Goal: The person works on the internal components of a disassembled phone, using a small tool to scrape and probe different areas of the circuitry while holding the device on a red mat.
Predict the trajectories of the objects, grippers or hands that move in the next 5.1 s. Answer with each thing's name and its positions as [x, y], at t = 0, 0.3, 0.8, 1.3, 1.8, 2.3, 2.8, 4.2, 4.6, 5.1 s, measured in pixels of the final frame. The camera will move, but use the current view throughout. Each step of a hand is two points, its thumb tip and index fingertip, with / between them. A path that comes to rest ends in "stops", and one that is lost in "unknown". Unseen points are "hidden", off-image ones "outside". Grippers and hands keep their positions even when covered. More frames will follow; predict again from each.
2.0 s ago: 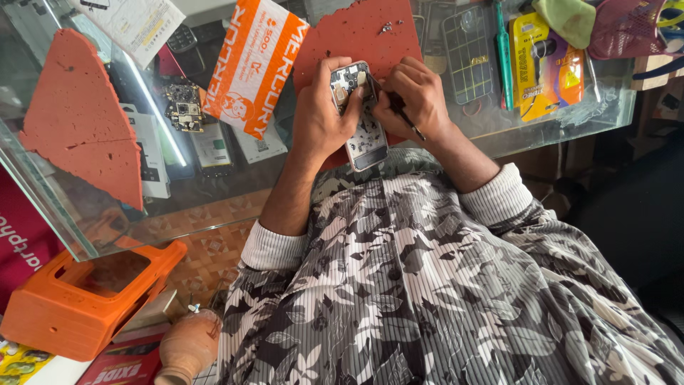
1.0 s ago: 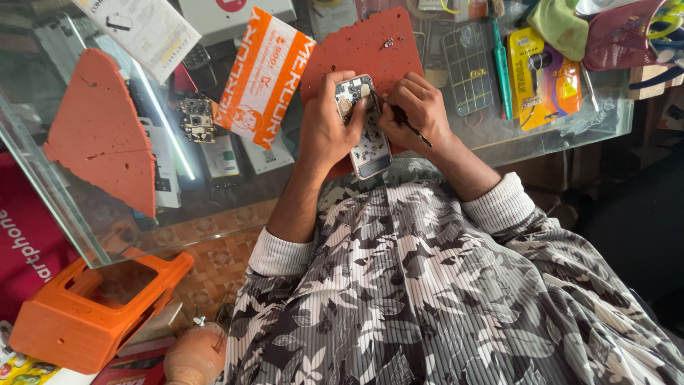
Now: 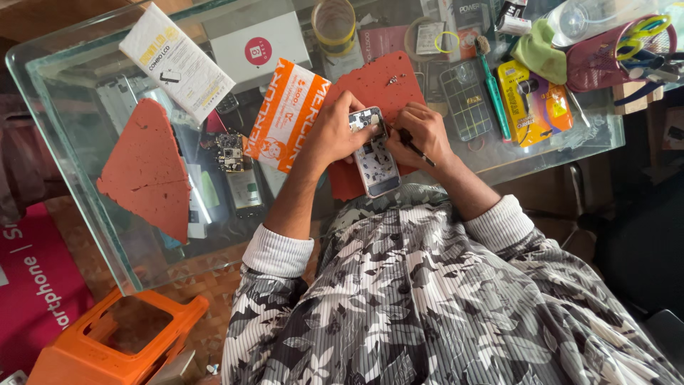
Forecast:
thin black scraping tool: [413, 147] [411, 146] [412, 144] [412, 140] [409, 138] [405, 145] [398, 143] [412, 178] [445, 165] [420, 139]
left hand: [376, 128]/[360, 114] [377, 127]/[361, 113] [381, 124]/[365, 108] [380, 125]/[363, 108] [379, 123]/[369, 106] [379, 123]/[368, 106] [380, 123]/[369, 106] [376, 122]/[366, 105] [372, 113]/[364, 106] [371, 116]/[360, 109]
right hand: [397, 132]/[404, 133] [394, 128]/[401, 128] [397, 128]/[403, 128] [397, 129]/[395, 119] [392, 127]/[391, 114] [391, 130]/[390, 123] [384, 131]/[384, 118] [395, 162]/[404, 162] [428, 145]/[423, 137] [406, 127]/[410, 123]

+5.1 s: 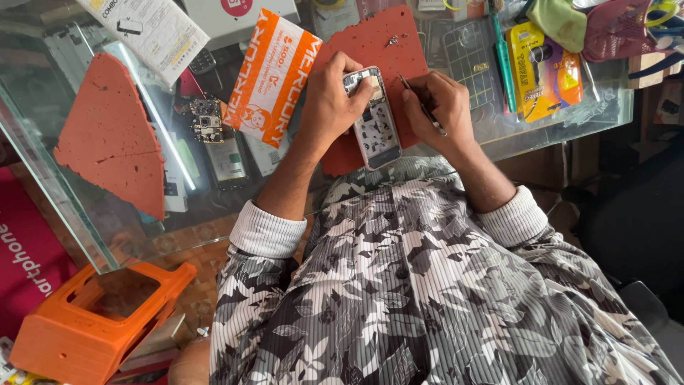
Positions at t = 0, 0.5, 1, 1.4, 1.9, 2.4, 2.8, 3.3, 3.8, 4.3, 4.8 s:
thin black scraping tool: [423, 107] [416, 119] [408, 122] [404, 123] [409, 124] [400, 111] [407, 108] [400, 112] stops
right hand: [408, 93]/[413, 88] [399, 103]/[403, 100] [392, 104]/[393, 100] [389, 104]/[391, 101] [392, 103]/[396, 102] [385, 97]/[387, 90] [387, 92]/[391, 85] [378, 98]/[376, 84] [376, 101]/[374, 87] [376, 99]/[379, 90] [380, 96]/[382, 89]

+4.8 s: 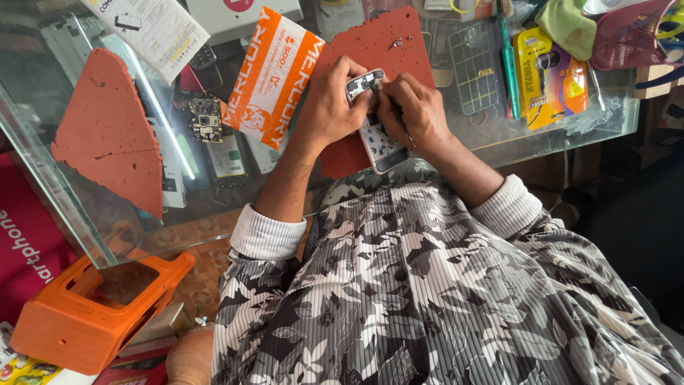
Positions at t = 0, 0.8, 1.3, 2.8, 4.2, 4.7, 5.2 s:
disassembled white phone: [376, 121] [375, 118] [376, 117] [335, 110] [336, 114] stops
thin black scraping tool: [399, 117] [401, 112] [399, 111] [396, 122] [406, 126] [411, 129] [412, 125]
left hand: [367, 92]/[360, 77] [367, 87]/[360, 73] [369, 85]/[361, 67] [372, 126]/[335, 88] [374, 128]/[337, 94] stops
right hand: [382, 97]/[384, 90] [381, 88]/[385, 82] [381, 89]/[385, 83] [383, 113]/[382, 102] [384, 109]/[388, 106] [387, 111]/[396, 110] [386, 108]/[395, 110]

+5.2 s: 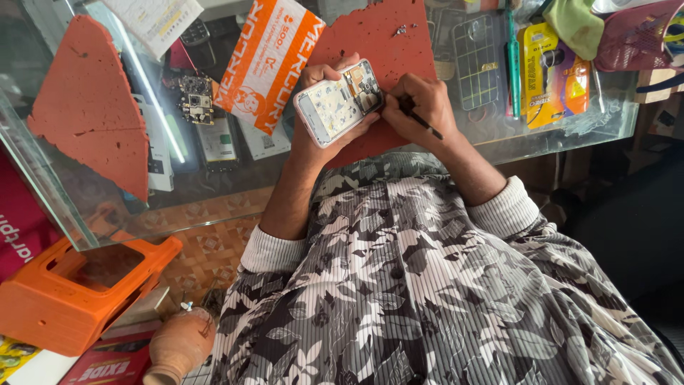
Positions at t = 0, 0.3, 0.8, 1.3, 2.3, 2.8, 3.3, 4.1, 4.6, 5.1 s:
thin black scraping tool: [415, 115] [405, 108] [404, 107] [401, 104] [400, 101] [400, 101] [405, 118] [401, 114] [408, 141] [400, 114]
right hand: [389, 97]/[398, 100] [383, 92]/[392, 89] [380, 88]/[389, 87] [379, 86]/[384, 80] [379, 86]/[383, 79] [380, 86]/[389, 85] [383, 103]/[396, 106] [380, 94]/[389, 94] [393, 129]/[399, 127] [383, 98]/[391, 98]

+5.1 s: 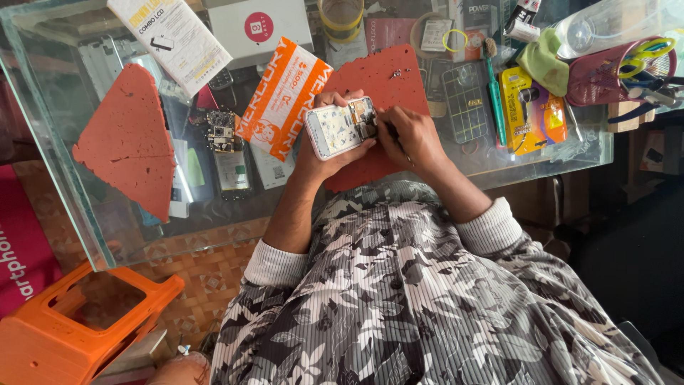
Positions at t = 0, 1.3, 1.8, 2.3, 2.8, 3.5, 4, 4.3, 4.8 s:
thin black scraping tool: [395, 138] [396, 129] [400, 129] [398, 129] [397, 127] [398, 126] [402, 134] [408, 133] [403, 125]
right hand: [380, 124]/[387, 123] [379, 115]/[386, 114] [380, 116]/[390, 117] [379, 115]/[387, 113] [377, 113]/[386, 113] [376, 112]/[383, 109] [380, 121]/[391, 120] [385, 117]/[388, 110] [384, 112]/[392, 108]

